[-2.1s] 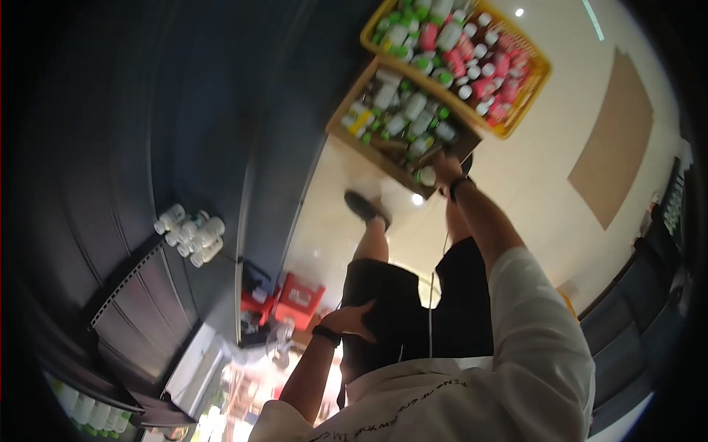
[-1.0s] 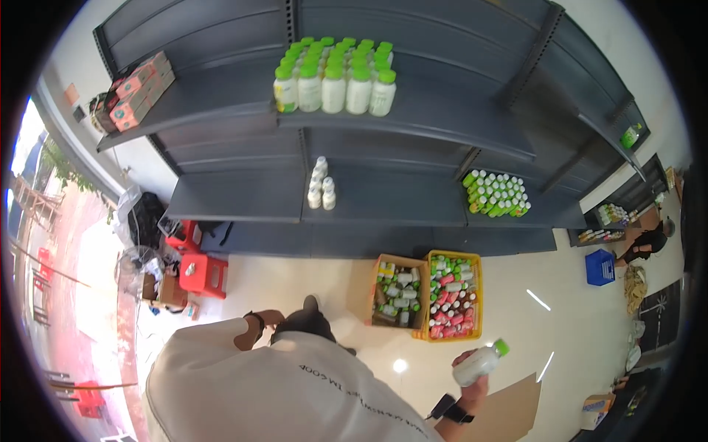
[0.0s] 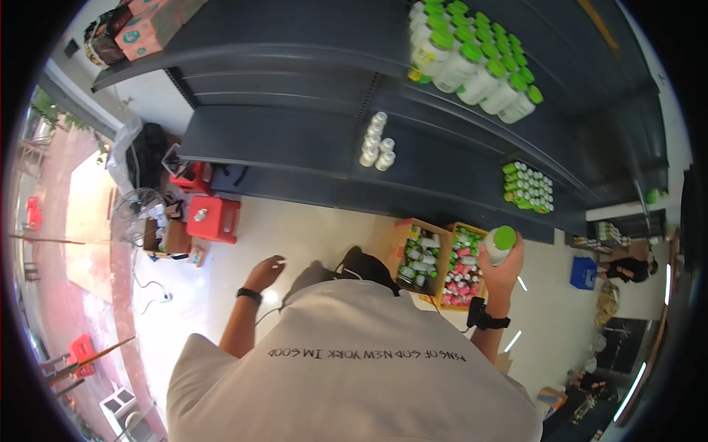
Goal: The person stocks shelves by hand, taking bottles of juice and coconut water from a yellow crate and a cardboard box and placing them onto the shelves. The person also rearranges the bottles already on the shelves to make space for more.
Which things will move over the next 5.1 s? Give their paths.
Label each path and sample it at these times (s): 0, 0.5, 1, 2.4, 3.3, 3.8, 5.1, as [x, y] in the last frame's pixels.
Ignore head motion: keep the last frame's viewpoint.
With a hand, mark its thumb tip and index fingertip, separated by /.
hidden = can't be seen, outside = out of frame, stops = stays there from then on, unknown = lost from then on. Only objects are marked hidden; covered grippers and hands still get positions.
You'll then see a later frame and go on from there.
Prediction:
white bottle with green cap: [499, 244] [506, 179] [532, 171] outside stops
left hand: [284, 265]/[283, 260] [353, 148]/[359, 140] [377, 108]/[386, 103] [353, 141]/[371, 131] [415, 258]/[414, 253] [429, 262]/[425, 256] [434, 299]/[443, 299]
right hand: [483, 246]/[511, 231] [495, 187]/[526, 157] [518, 173]/[545, 141] outside [436, 316]/[432, 317] [437, 288]/[431, 290] [437, 306]/[442, 305]

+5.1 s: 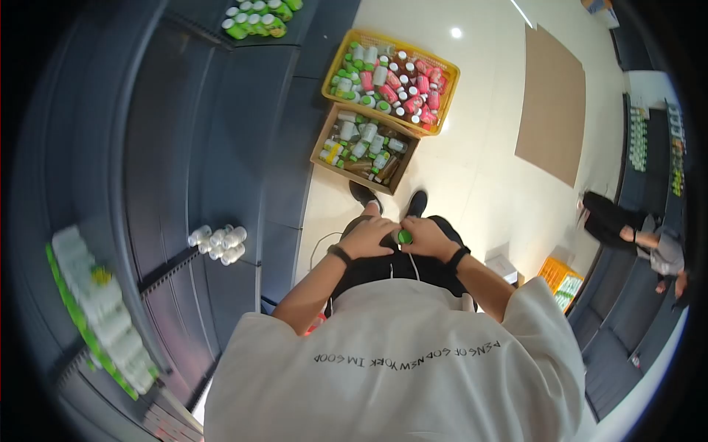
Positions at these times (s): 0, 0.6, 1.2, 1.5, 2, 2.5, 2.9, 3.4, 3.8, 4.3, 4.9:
white bottle with green cap: [403, 236] [388, 397] outside outside [119, 385] [106, 366] stops
white bottle with green cap: [396, 145] [396, 145] [396, 145] [396, 145] [396, 145] [396, 145] [396, 145] [396, 145] [396, 145] [392, 150] [387, 158]
left hand: [390, 252]/[397, 230] [393, 382]/[380, 367] [290, 438]/[265, 432] outside [127, 383]/[119, 379] [114, 367]/[109, 357] [118, 414]/[126, 403] [250, 369]/[290, 371] [368, 222]/[359, 219] [376, 222]/[365, 208] [380, 168]/[373, 167]
right hand: [403, 247]/[405, 231] [393, 386]/[388, 384] outside/[277, 436] outside [161, 440]/[145, 419] [233, 402]/[228, 388] [393, 314]/[399, 302] [405, 254]/[409, 249] [396, 206]/[400, 209] [393, 145]/[396, 144] [394, 164]/[391, 156]

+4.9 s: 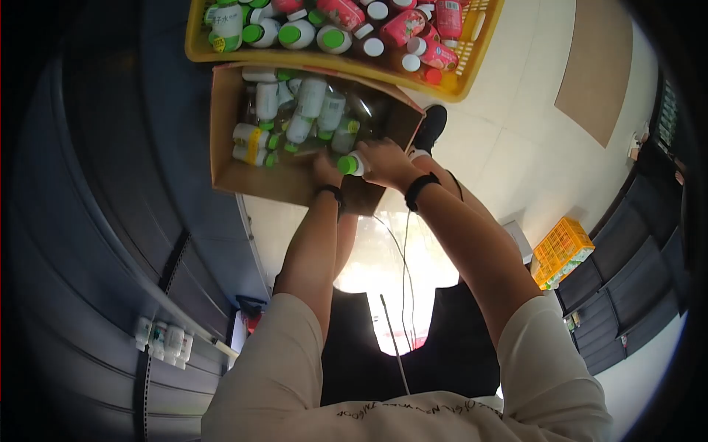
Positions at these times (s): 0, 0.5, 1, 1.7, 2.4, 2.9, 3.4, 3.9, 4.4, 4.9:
white bottle with green cap: hidden [308, 261] outside outside outside outside stops
white bottle with green cap: [354, 164] [403, 270] outside outside outside outside outside stops
left hand: [344, 154]/[330, 151] [302, 279]/[291, 255] outside outside outside outside outside outside outside outside
right hand: [368, 168]/[362, 152] [423, 280]/[416, 258] outside outside outside outside outside outside outside/[458, 440] outside

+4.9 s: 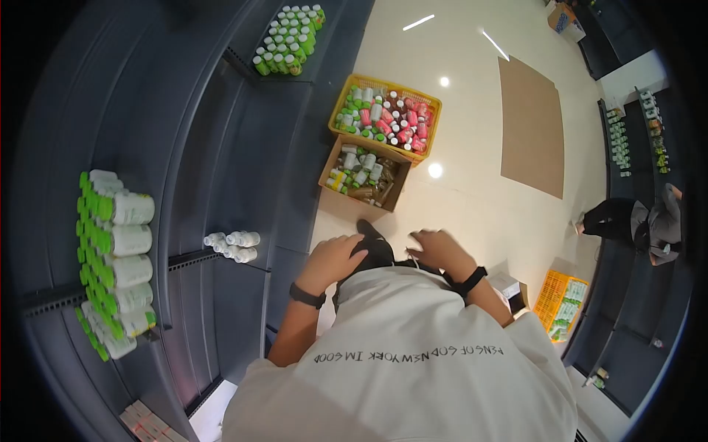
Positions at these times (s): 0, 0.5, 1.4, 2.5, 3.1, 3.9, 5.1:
white bottle with green cap: hidden hidden [369, 156] [344, 262] [441, 339] [359, 393] [103, 347]
white bottle with green cap: hidden hidden [376, 164] hidden hidden [350, 287] [119, 362]
left hand: [364, 253]/[361, 237] [356, 195]/[350, 192] [373, 160]/[363, 160] [346, 258]/[330, 266] [445, 339]/[434, 341] [366, 396]/[347, 398] [107, 350]/[94, 341]
right hand: [409, 251]/[415, 241] [426, 178]/[430, 176] [372, 168]/[381, 169] [473, 216]/[477, 211] [444, 202]/[445, 198] [359, 289]/[353, 279] [132, 378]/[114, 363]

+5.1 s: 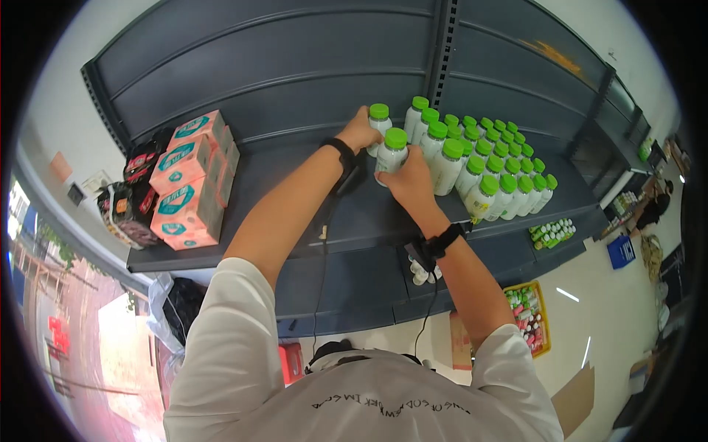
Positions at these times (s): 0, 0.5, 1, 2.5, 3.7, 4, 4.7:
white bottle with green cap: [377, 126] [390, 116] [390, 113] hidden hidden hidden hidden
white bottle with green cap: [391, 156] [394, 139] [400, 130] stops
white bottle with green cap: hidden hidden hidden hidden [486, 319] [491, 323] [449, 344]
left hand: [388, 136]/[375, 113] [378, 139]/[381, 119] [390, 139]/[384, 125] [549, 291]/[553, 294] [485, 326]/[483, 318] [491, 331]/[491, 321] [451, 352]/[448, 344]
right hand: [380, 174]/[404, 151] [384, 157]/[403, 149] [413, 243]/[430, 252] [530, 366]/[527, 371] [476, 334]/[476, 330] [483, 343]/[482, 343] [489, 360]/[491, 356]

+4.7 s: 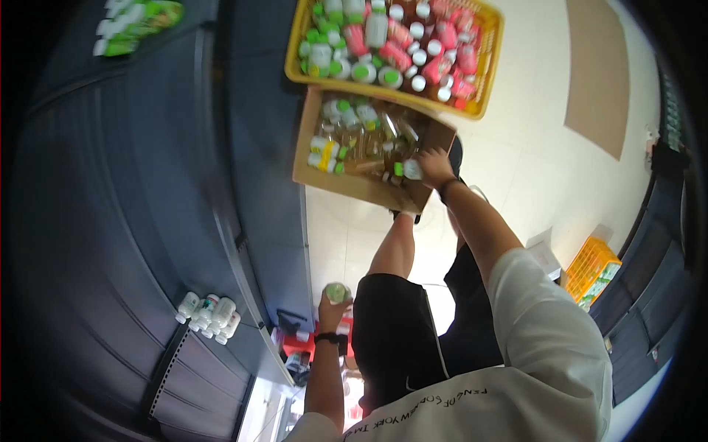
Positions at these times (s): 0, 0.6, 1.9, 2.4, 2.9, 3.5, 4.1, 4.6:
white bottle with green cap: [336, 294] outside outside outside outside outside outside hidden
white bottle with green cap: [410, 169] [516, 255] outside outside outside outside stops
left hand: [351, 300]/[338, 287] outside outside outside outside outside outside outside
right hand: [422, 174]/[418, 162] [517, 275]/[519, 251] outside outside outside outside outside [448, 406]/[451, 391]

